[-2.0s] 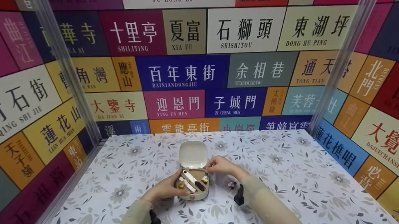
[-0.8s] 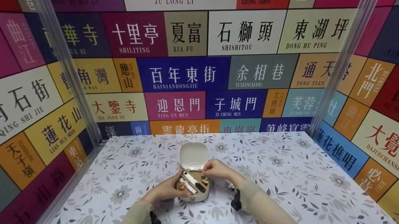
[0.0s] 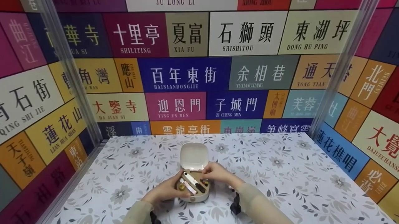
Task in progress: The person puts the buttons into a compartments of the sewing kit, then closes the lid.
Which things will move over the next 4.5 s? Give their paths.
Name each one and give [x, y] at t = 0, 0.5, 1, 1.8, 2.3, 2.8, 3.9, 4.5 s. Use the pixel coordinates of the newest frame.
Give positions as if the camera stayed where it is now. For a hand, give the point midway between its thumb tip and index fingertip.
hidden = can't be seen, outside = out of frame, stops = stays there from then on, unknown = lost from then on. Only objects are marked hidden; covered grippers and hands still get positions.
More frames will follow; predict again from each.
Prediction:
dark blue-green button: hidden hidden [235, 184] [235, 184] [234, 184] [235, 183] [235, 173] [230, 174]
right hand: [206, 175] [207, 173] [225, 169] [238, 179] [238, 180] [239, 176] [239, 168] [234, 170]

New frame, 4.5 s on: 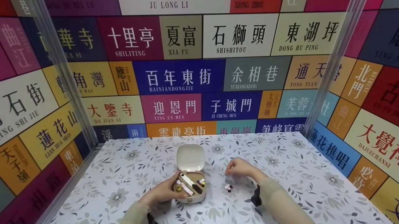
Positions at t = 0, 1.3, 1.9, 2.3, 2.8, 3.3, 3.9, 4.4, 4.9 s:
dark blue-green button: [226, 174] [205, 174] [201, 176] [200, 176] [200, 176] hidden hidden hidden hidden
right hand: [230, 170] [209, 170] [204, 172] [204, 172] [203, 172] [205, 172] [226, 175] [234, 181] [235, 183]

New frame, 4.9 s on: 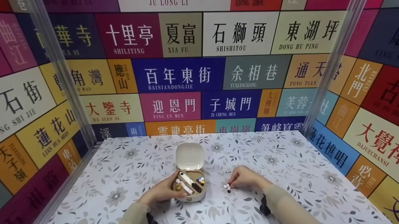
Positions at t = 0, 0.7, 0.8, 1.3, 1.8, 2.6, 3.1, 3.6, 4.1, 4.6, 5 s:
dark maroon button: [230, 185] [230, 184] [230, 183] [230, 181] [226, 175] [220, 175] [212, 173] [207, 173] [203, 173] [202, 174] [200, 175]
right hand: [234, 181] [234, 179] [235, 178] [234, 176] [230, 171] [223, 170] [215, 168] [210, 168] [205, 169] stops

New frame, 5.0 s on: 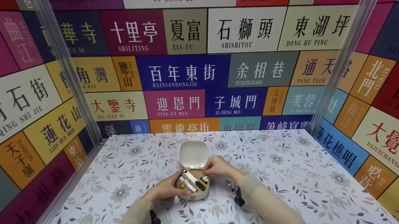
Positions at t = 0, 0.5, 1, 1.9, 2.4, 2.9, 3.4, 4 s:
right hand: [208, 170] [207, 170] [212, 166] [236, 179] [236, 181] [237, 180] [237, 179] [237, 175]

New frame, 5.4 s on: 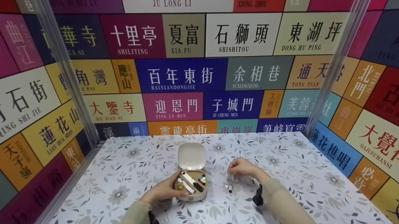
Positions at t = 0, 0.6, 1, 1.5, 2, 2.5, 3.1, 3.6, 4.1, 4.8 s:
pale pink button: [228, 174] [226, 173] [224, 172] [220, 172] [216, 171] [213, 172] [208, 172] [203, 172] [200, 173] [197, 175]
right hand: [232, 169] [230, 169] [228, 169] [224, 168] [220, 167] [216, 168] [211, 167] [206, 169] [203, 170] [201, 172]

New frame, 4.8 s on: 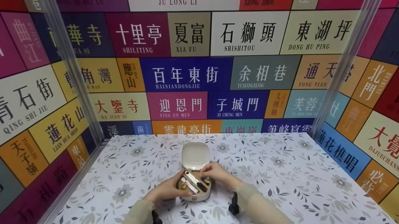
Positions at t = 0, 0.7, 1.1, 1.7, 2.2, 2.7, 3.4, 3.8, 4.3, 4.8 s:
white button: [230, 187] [230, 187] [230, 187] [230, 187] [230, 187] [230, 186] [232, 184] [232, 178] [230, 173] [229, 172]
right hand: [204, 172] [205, 171] [219, 168] [234, 176] [234, 183] [235, 183] [236, 177] [235, 172] [235, 168] [233, 168]

